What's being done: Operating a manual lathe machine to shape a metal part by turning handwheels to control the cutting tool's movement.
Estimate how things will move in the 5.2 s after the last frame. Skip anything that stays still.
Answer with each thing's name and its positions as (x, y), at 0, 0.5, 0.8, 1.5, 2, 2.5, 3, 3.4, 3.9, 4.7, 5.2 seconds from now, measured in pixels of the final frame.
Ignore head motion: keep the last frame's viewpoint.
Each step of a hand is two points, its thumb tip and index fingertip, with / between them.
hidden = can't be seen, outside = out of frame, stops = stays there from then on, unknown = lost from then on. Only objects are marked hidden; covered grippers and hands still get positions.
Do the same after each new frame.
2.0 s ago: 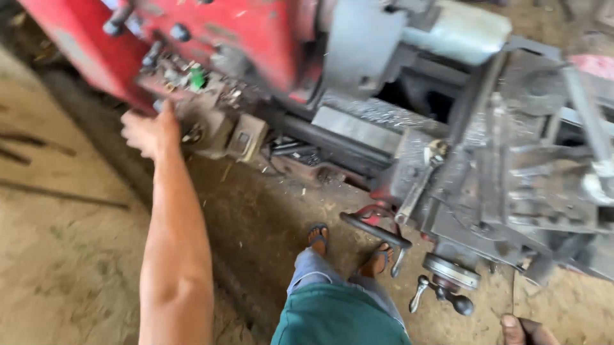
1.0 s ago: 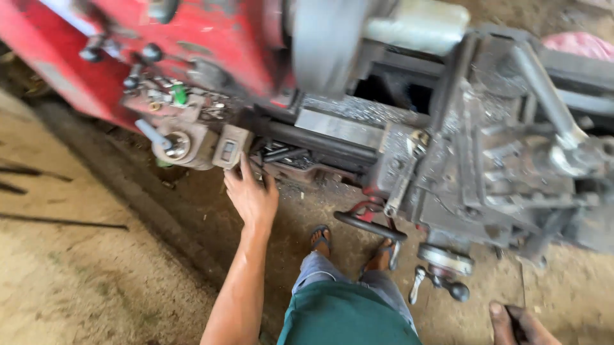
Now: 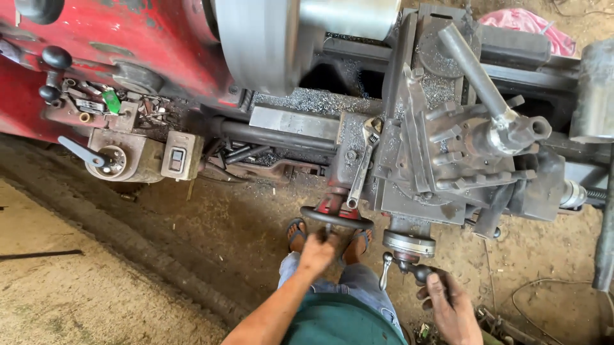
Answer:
left hand: (335, 235)/(339, 238) (324, 225)/(325, 234) (324, 225)/(325, 236) (324, 226)/(325, 235) (324, 226)/(326, 232) (322, 227)/(325, 231) (324, 228)/(328, 234) (310, 221)/(305, 220) (366, 231)/(361, 226) (319, 228)/(317, 241) (303, 221)/(298, 223)
right hand: (432, 277)/(424, 274) (375, 264)/(375, 269) (411, 280)/(411, 290) (384, 273)/(384, 285) (388, 276)/(389, 286) (407, 285)/(408, 288) (378, 270)/(373, 276) (362, 263)/(365, 276) (359, 269)/(364, 284) (385, 276)/(389, 280) (370, 257)/(375, 274)

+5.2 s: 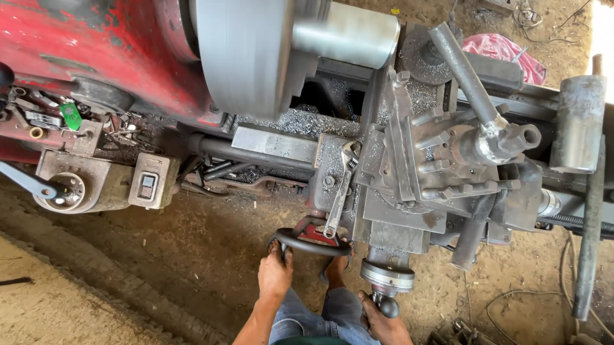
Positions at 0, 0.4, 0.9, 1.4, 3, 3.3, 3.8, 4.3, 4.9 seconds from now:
left hand: (288, 250)/(283, 250) (283, 243)/(281, 249) (287, 245)/(284, 247) (284, 249)/(284, 249) (294, 258)/(286, 250) (294, 257)/(286, 249) (294, 253)/(283, 258) (354, 294)/(338, 267) (345, 289)/(338, 278)
right hand: (360, 292)/(366, 310) (360, 295)/(366, 312) (362, 312)/(357, 298) (346, 315)/(345, 294) (380, 322)/(374, 328) (382, 321)/(383, 325) (393, 312)/(407, 287) (398, 312)/(399, 292) (399, 312)/(392, 302)

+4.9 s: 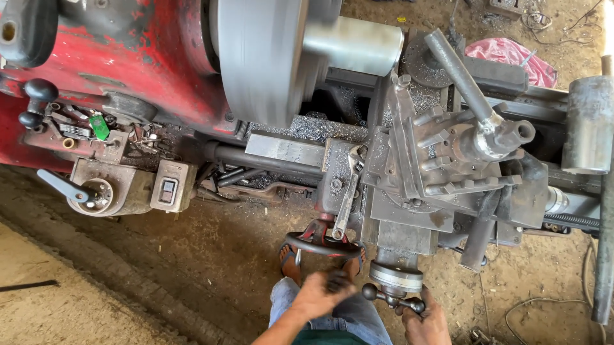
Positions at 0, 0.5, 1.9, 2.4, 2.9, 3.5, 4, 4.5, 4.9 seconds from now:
left hand: (355, 287)/(349, 278) (311, 255)/(299, 253) (299, 251)/(298, 252) (296, 251)/(293, 248) (301, 261)/(299, 255) (302, 260)/(303, 263) (310, 264)/(309, 274) (313, 262)/(311, 268) (290, 250)/(288, 243)
right hand: (410, 312)/(402, 301) (409, 308)/(402, 300) (408, 306)/(402, 296) (408, 309)/(403, 290) (399, 314)/(416, 284) (408, 324)/(420, 292) (408, 326)/(419, 289) (412, 324)/(421, 286) (415, 331)/(424, 291)

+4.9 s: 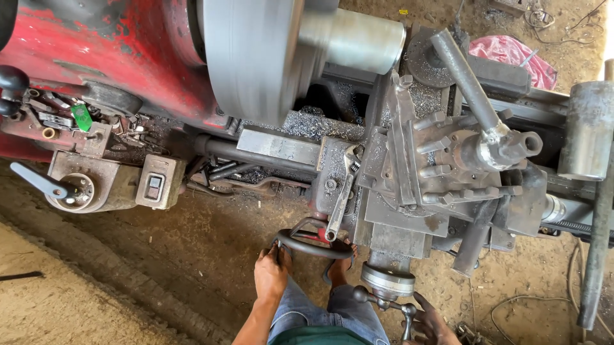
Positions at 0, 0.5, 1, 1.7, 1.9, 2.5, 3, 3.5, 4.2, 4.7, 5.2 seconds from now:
left hand: (281, 249)/(280, 242) (283, 244)/(285, 244) (284, 250)/(288, 250) (288, 253)/(289, 253) (289, 250)/(273, 237) (302, 243)/(286, 243) (301, 238)/(285, 242) (297, 240)/(288, 240) (293, 237)/(287, 240) (297, 256)/(297, 247) (302, 261)/(298, 247)
right hand: (405, 335)/(415, 294) (423, 332)/(420, 300) (423, 325)/(419, 300) (428, 321)/(420, 299) (413, 341)/(423, 294) (415, 327)/(422, 289) stops

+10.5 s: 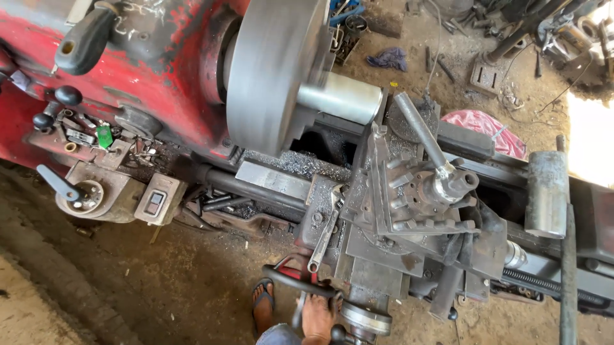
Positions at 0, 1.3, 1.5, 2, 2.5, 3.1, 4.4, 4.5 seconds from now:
left hand: (334, 293)/(327, 279) (305, 277)/(290, 275) (319, 275)/(296, 279) (261, 264)/(277, 269) (251, 261)/(276, 268) (278, 263)/(283, 287) (273, 263)/(258, 276) (280, 261)/(269, 269)

